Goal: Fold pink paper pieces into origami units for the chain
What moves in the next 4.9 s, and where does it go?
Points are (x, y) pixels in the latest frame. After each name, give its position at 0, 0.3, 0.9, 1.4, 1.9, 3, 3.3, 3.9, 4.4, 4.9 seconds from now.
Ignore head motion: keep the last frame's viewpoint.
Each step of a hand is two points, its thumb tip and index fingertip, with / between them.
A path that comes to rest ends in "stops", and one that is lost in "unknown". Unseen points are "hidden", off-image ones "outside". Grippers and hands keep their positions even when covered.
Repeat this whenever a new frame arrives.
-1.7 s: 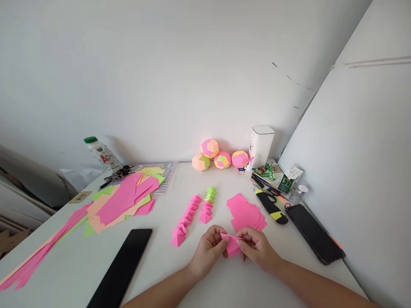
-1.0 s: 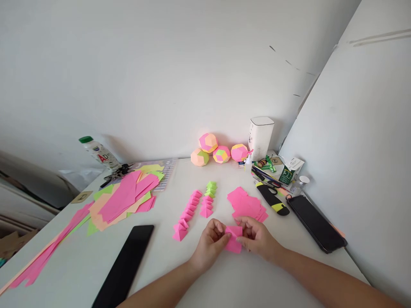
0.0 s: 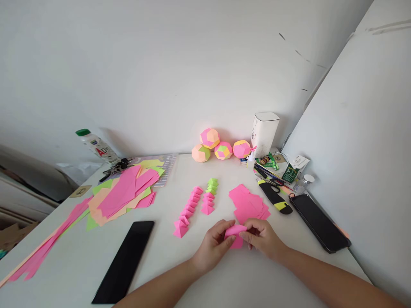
small pink origami paper square: (236, 234) (238, 235) (238, 238) (238, 238) (238, 240) (236, 240) (236, 241) (235, 242) (236, 246) (236, 238)
left hand: (235, 235)/(239, 227) (237, 235)/(245, 236) (237, 238)/(241, 234) (237, 237)/(245, 238) (237, 238)/(243, 242) (238, 235)/(235, 241) (237, 235)/(233, 244) (235, 232)/(234, 245) (236, 240)/(234, 245) (229, 233)/(225, 233)
right hand: (240, 234)/(244, 238) (241, 232)/(246, 235) (241, 233)/(240, 230) (242, 232)/(243, 234) (242, 232)/(245, 233) (241, 233)/(239, 236) (241, 233)/(239, 236) (241, 232)/(240, 236) (237, 237)/(236, 241) (241, 228)/(243, 231)

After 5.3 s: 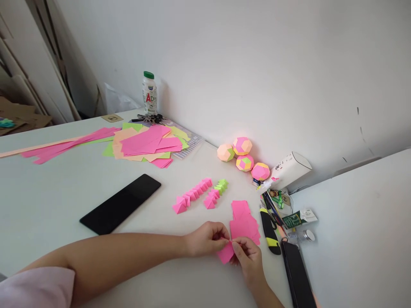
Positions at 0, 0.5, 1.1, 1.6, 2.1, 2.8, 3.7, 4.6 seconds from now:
small pink origami paper square: (226, 251) (222, 251) (229, 242) (230, 246) (230, 243) (227, 242) (224, 244) (227, 242)
left hand: (227, 244)/(226, 243) (225, 245)/(223, 245) (230, 228)/(228, 237) (232, 237)/(233, 239) (230, 247)/(226, 241) (228, 248)/(227, 235) (225, 246)/(234, 237) (229, 246)/(232, 248)
right hand: (233, 243)/(232, 245) (232, 246)/(233, 253) (232, 243)/(233, 254) (230, 251)/(229, 253) (241, 239)/(238, 246) (230, 245)/(230, 250) (230, 246)/(231, 253) (234, 246)/(232, 248)

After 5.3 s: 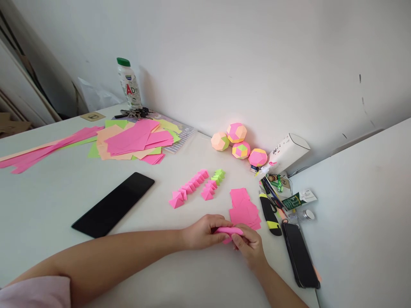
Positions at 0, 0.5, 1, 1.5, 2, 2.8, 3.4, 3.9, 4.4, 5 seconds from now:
left hand: (231, 237)/(233, 242) (225, 234)/(223, 243) (226, 234)/(220, 244) (226, 233)/(218, 245) (228, 234)/(219, 245) (228, 234)/(225, 245) (231, 234)/(232, 245) (231, 234)/(234, 243) (231, 232)/(236, 241) (228, 224)/(223, 228)
right hand: (233, 235)/(227, 237) (234, 233)/(234, 228) (235, 231)/(233, 228) (236, 231)/(235, 231) (237, 230)/(237, 233) (234, 234)/(231, 228) (232, 234)/(228, 233) stops

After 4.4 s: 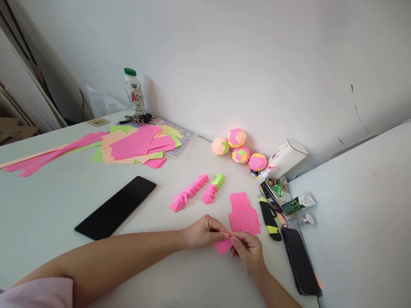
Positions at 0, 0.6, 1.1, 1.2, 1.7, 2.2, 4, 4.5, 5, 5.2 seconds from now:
left hand: (231, 236)/(236, 244) (228, 228)/(223, 232) (225, 236)/(222, 237) (225, 235)/(221, 235) (227, 241)/(224, 241) (231, 231)/(220, 231) (229, 248)/(220, 245) unknown
right hand: (232, 238)/(227, 237) (234, 234)/(230, 236) (230, 235)/(226, 239) (233, 234)/(230, 239) (230, 238)/(228, 242) (240, 231)/(239, 238) (226, 243)/(231, 249) (227, 243)/(232, 249) (232, 239)/(235, 247) (232, 238)/(235, 247)

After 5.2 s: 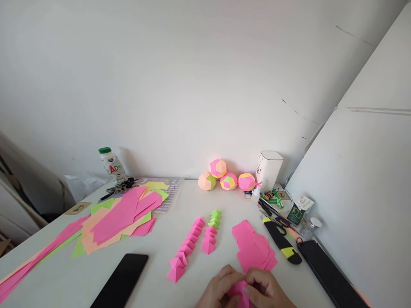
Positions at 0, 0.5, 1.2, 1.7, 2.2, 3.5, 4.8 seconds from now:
small pink origami paper square: (239, 294) (238, 289) (238, 285) (236, 281) (236, 284) (235, 289) (240, 290)
left hand: (237, 295)/(247, 274) (236, 293)/(239, 268) (239, 289)/(245, 278) (237, 285)/(242, 269) (237, 286)/(244, 272) (238, 291)/(245, 297) (242, 289)/(242, 293)
right hand: (242, 284)/(252, 294) (243, 281)/(250, 294) (244, 283)/(243, 292) (243, 286)/(244, 293) (244, 287)/(246, 297) (244, 286)/(245, 285) (243, 286)/(241, 284)

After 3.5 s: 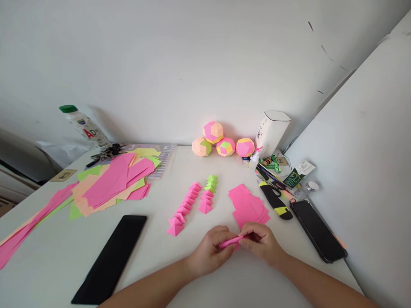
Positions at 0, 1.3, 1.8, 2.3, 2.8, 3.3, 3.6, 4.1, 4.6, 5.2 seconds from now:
small pink origami paper square: (231, 242) (236, 243) (236, 245) (238, 247) (238, 248) (238, 250) (242, 246) (237, 249) (233, 240) (238, 243)
left hand: (235, 244)/(240, 248) (238, 243)/(238, 245) (237, 240)/(235, 242) (236, 239)/(232, 247) (234, 237)/(228, 247) (232, 240)/(231, 245) (226, 230)/(222, 235) (234, 243)/(233, 247) (230, 231)/(224, 237) (230, 231)/(226, 234)
right hand: (240, 240)/(240, 240) (239, 240)/(237, 238) (239, 240)/(235, 242) (239, 240)/(237, 244) (240, 239)/(239, 245) (239, 241)/(240, 248) (243, 235)/(246, 241) (240, 245)/(242, 250) (241, 238)/(244, 238) (242, 236)/(245, 242)

